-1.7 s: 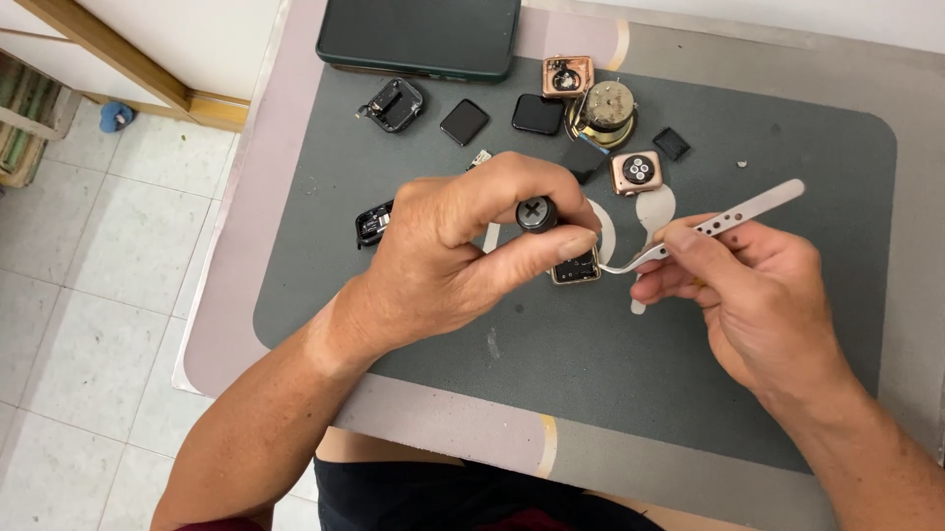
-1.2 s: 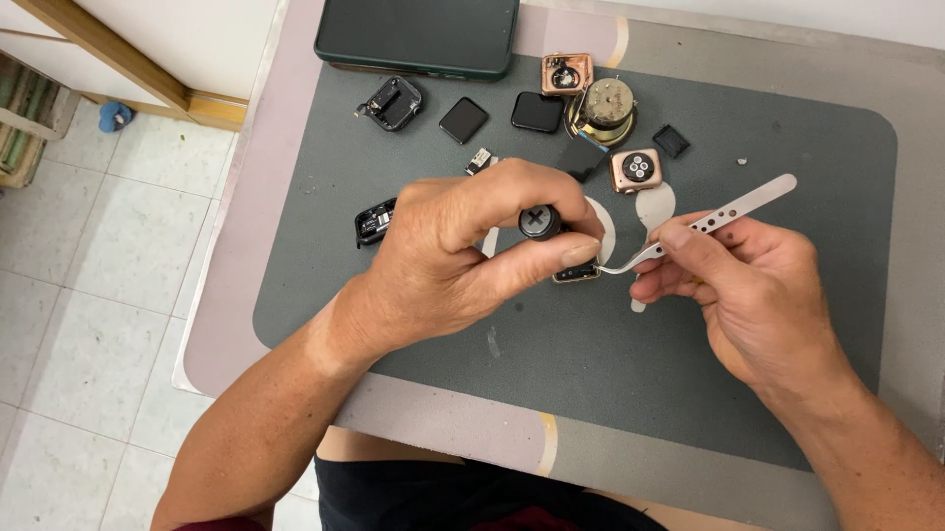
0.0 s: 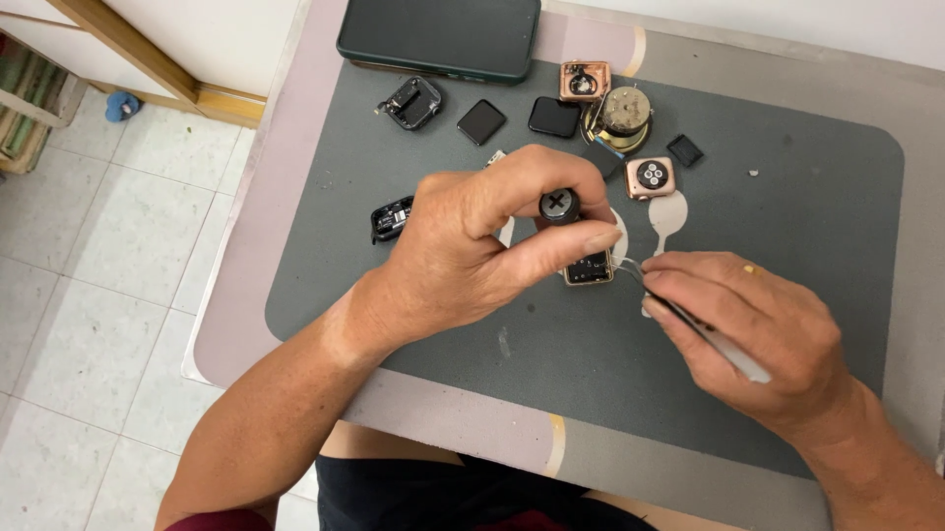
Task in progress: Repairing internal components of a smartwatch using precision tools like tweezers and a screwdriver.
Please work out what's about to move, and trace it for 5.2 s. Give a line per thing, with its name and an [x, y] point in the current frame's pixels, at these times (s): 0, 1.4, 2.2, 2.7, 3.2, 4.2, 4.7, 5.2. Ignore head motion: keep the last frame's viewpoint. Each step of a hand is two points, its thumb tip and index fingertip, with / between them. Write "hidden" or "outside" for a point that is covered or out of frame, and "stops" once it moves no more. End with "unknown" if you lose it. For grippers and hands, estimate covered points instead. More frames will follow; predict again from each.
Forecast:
black precision screwdriver: [563, 212] [556, 201] [552, 199] [552, 203] [551, 205] [544, 209] stops
curved metal tweezers: [697, 324] [682, 347] [693, 264] [681, 310] [661, 317] [705, 303] [739, 277] [745, 281]
left hand: [609, 231]/[598, 216] [605, 221]/[591, 205] [597, 203]/[572, 192] [599, 213]/[572, 200] [601, 214]/[576, 205] [590, 219]/[573, 204] [575, 200]/[562, 184] [577, 199]/[560, 186]
right hand: [650, 297]/[648, 283] [641, 309]/[646, 304] [657, 272]/[656, 277] [646, 314]/[642, 300] [637, 321]/[626, 305] [662, 296]/[651, 292] [700, 280]/[688, 268] [698, 279]/[681, 268]

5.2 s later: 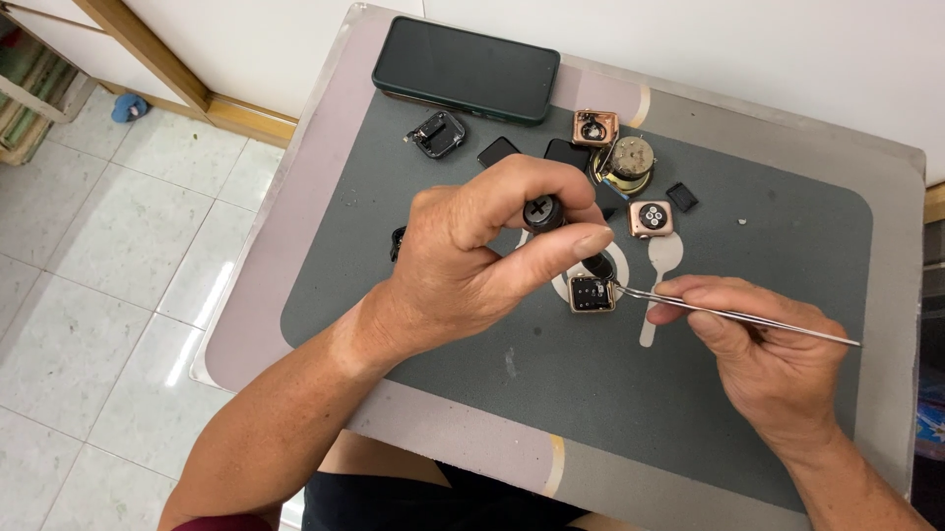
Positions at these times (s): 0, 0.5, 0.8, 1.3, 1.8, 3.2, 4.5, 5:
black precision screwdriver: [564, 233] [562, 231] [565, 243] [563, 241] [569, 247] [566, 244] [588, 286] [581, 285]
curved metal tweezers: [734, 316] [738, 317] [729, 318] [728, 321] [723, 332] stops
left hand: [598, 231]/[585, 218] [600, 231]/[584, 220] [614, 254]/[599, 229] [612, 252]/[594, 229] [618, 257]/[604, 235] [615, 255]/[597, 234] [636, 302]/[613, 271] [638, 295]/[614, 269]
right hand: [692, 311]/[677, 301] [695, 311]/[682, 303] [681, 308]/[671, 299] [681, 307]/[672, 302] [670, 315]/[668, 309] stops

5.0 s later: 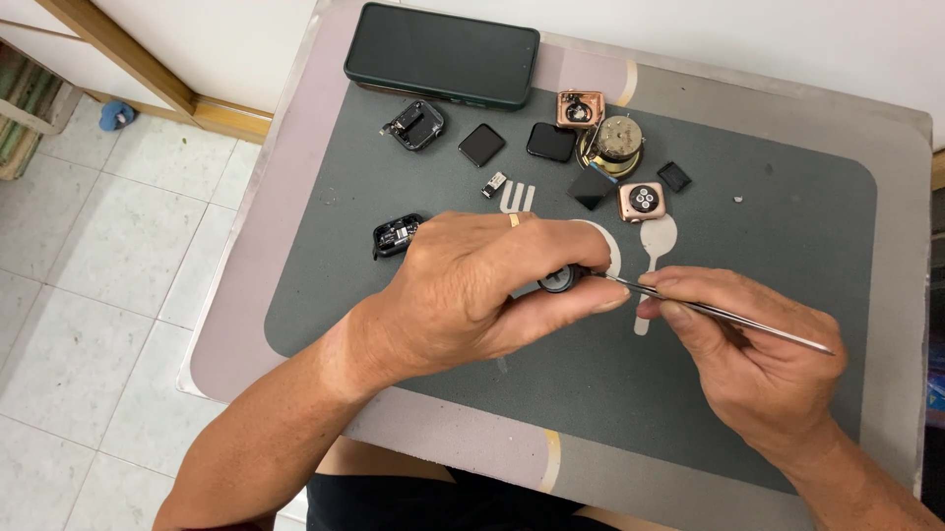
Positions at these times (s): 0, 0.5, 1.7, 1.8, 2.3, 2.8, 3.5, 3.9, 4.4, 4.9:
black precision screwdriver: [561, 279] [559, 275] [564, 284] [565, 286] [564, 286] [564, 289] [566, 292] [562, 290] [567, 296] [573, 304]
left hand: [621, 286]/[595, 260] [615, 283]/[596, 260] [619, 289]/[591, 265] [622, 290]/[591, 265] [623, 290]/[590, 267] [623, 291]/[593, 268] [624, 294]/[592, 269] [621, 292]/[591, 268] [627, 298]/[597, 270] [627, 301]/[599, 279]

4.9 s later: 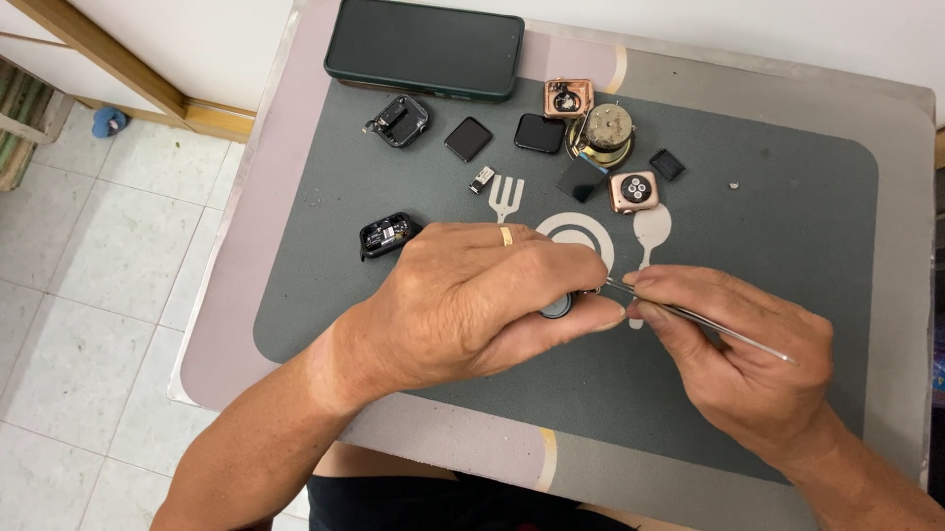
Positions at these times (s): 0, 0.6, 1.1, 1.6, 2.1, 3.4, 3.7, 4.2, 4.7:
black precision screwdriver: [560, 304] [567, 320] [565, 319] [565, 320] [567, 322] [556, 309] [555, 310] [551, 297] [544, 284]

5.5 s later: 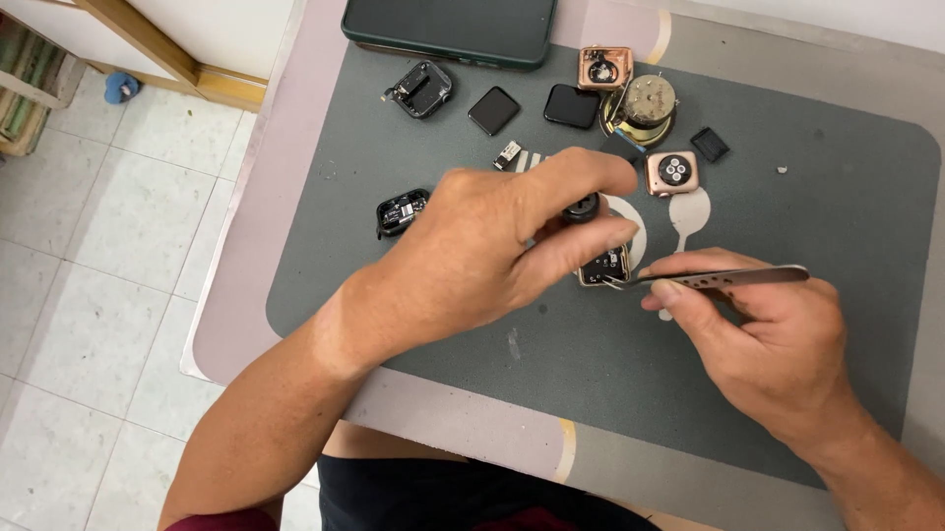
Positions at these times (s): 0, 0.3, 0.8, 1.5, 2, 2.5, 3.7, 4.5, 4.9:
black precision screwdriver: [582, 214] [585, 212] [589, 215] [546, 197] [536, 208] [562, 195] [559, 187] [581, 202] [581, 202]
curved metal tweezers: [709, 279] [696, 275] [698, 268] [734, 271] [770, 250] [776, 232] [748, 244] [762, 236] [761, 231]
left hand: [618, 231]/[623, 191] [624, 232]/[625, 199] [626, 234]/[625, 198] [585, 172]/[578, 151] [565, 212]/[570, 167] [577, 170]/[547, 170] [567, 143]/[530, 162] [610, 194]/[559, 199] [611, 191]/[560, 198]
right hand: [662, 282]/[651, 301] [651, 283]/[645, 302] [659, 279]/[650, 281] [674, 267]/[663, 266] [715, 245]/[708, 245] [727, 237]/[716, 237] [699, 243]/[695, 243] [711, 230]/[712, 235] [712, 227]/[713, 228]

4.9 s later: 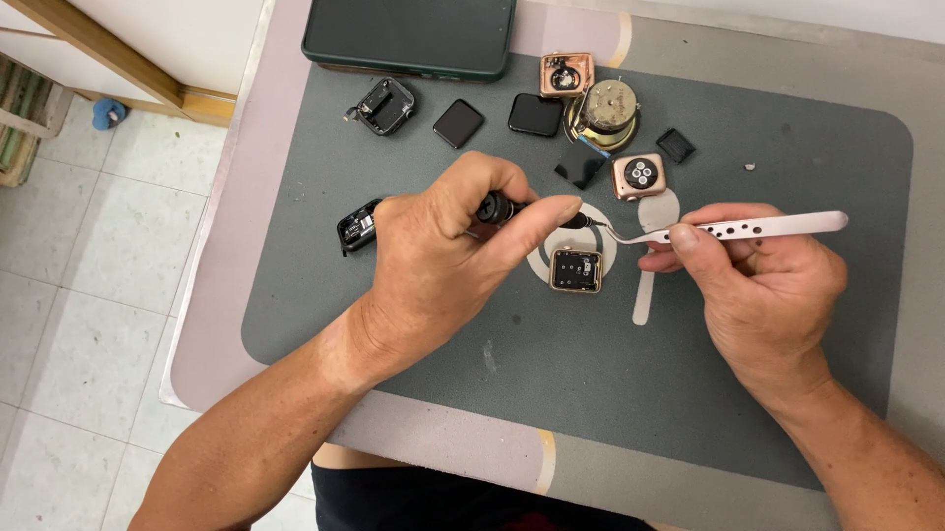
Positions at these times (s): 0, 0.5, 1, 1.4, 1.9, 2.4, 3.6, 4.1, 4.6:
black precision screwdriver: [537, 214] [538, 214] [532, 209] [518, 185] [519, 185] [517, 185] [532, 181] stops
curved metal tweezers: [728, 230] [730, 230] [731, 234] [733, 231] [738, 229] [736, 230] [734, 213] stops
left hand: [566, 202]/[515, 211] [569, 199]/[516, 215] [561, 194]/[504, 209] [519, 141]/[486, 176] [513, 131]/[486, 169] [511, 130]/[484, 168] [514, 140]/[492, 157] stops
right hand: [680, 228]/[681, 229] [683, 225]/[684, 227] [683, 225]/[680, 246] [686, 227]/[690, 223] [691, 228]/[697, 223] [687, 229]/[691, 226] [712, 205]/[699, 212] [709, 204]/[698, 210] [722, 206]/[709, 211]

